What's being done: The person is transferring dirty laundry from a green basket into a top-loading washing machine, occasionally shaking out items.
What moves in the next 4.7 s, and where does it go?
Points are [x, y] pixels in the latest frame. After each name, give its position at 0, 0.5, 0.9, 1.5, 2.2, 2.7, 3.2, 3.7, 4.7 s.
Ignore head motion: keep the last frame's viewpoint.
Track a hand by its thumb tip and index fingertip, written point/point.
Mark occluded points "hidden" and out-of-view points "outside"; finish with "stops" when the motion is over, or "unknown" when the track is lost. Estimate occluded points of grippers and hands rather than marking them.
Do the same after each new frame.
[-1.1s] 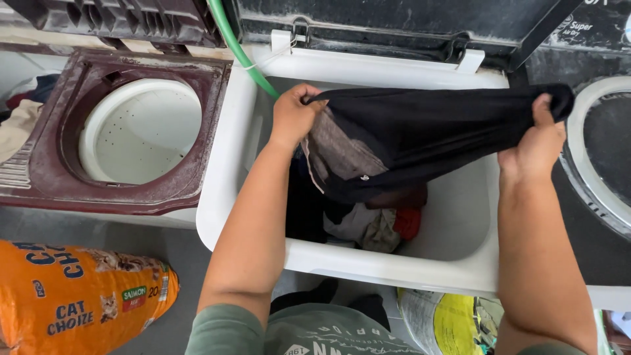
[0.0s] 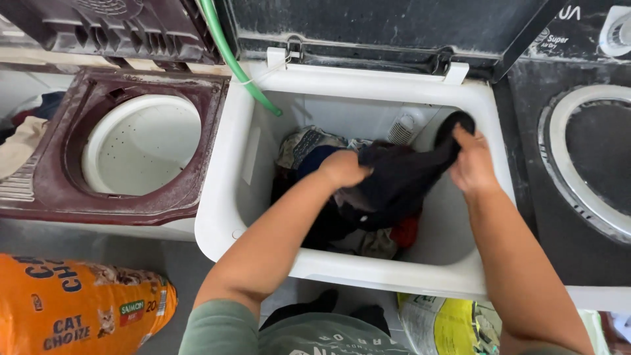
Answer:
black garment: [399, 179] [383, 159] [376, 177] [388, 171] [386, 176] [405, 175] [369, 164] [387, 155] [407, 166]
left hand: [381, 176]/[362, 159] [348, 120]/[350, 125] [372, 137]/[374, 143] [368, 168]/[360, 150] [377, 145]/[373, 146] [395, 169]/[384, 170] [370, 158]/[373, 125] [320, 107]/[298, 101] [396, 198]/[382, 185]
right hand: [443, 132]/[442, 128] [409, 160]/[406, 148] [392, 186]/[392, 156] [412, 159]/[414, 142] [409, 174]/[401, 160] [443, 133]/[417, 136] [375, 185]/[394, 179] [422, 133]/[431, 137] [433, 137]/[434, 128]

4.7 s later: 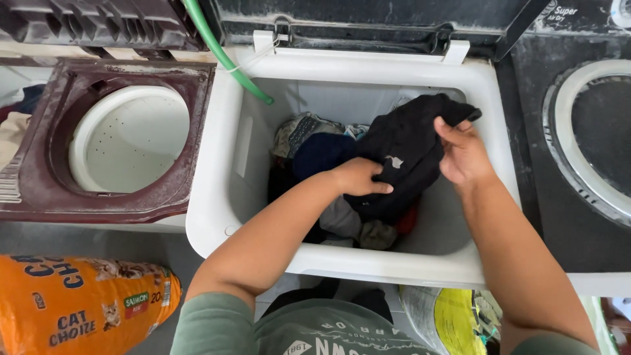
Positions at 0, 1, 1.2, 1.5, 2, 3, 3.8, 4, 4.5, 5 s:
black garment: [404, 153] [395, 169] [380, 174] [394, 160] [392, 141] [349, 143] [391, 157] [389, 148] [378, 151] [404, 157]
left hand: [393, 186]/[379, 173] [383, 146]/[379, 139] [374, 136]/[367, 131] [404, 158]/[406, 139] [334, 105]/[322, 110] [286, 96]/[312, 99] [367, 168]/[355, 122] [373, 159]/[366, 129] [373, 116]/[350, 108] [329, 110]/[333, 109]
right hand: [431, 122]/[432, 112] [441, 113]/[439, 118] [427, 126]/[432, 122] [399, 154]/[397, 139] [453, 126]/[444, 108] [398, 156]/[405, 139] [425, 145]/[421, 120] [419, 141]/[418, 121] [374, 177]/[385, 136] [419, 132]/[429, 125]

